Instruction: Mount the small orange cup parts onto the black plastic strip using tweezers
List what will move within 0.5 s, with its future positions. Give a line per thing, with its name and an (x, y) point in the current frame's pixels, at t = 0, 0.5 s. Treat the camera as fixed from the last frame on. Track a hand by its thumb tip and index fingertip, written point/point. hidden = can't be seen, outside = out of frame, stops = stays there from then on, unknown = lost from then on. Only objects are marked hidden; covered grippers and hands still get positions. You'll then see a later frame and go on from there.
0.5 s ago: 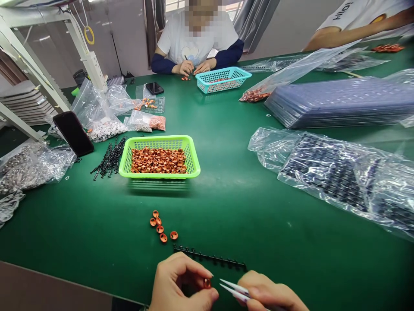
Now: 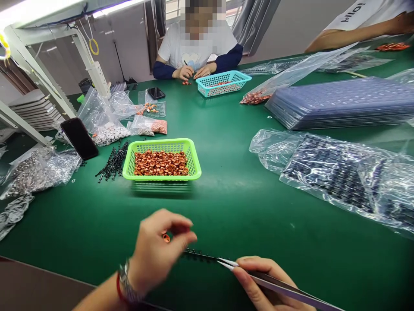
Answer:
left hand: (192, 232)/(191, 226) (154, 211)/(161, 213)

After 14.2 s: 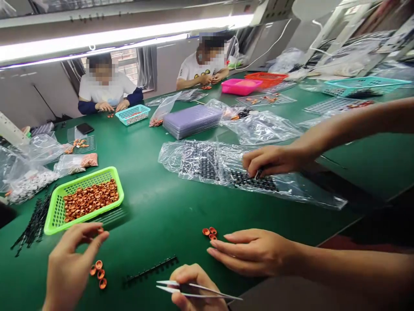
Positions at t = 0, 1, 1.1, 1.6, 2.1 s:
metal tweezers with white tips: hidden (285, 263) (287, 251) (297, 251) (266, 257)
left hand: (106, 234)/(100, 230) (193, 234)/(198, 229) (208, 235)/(208, 224) (188, 233)/(193, 234) (164, 238)/(167, 239)

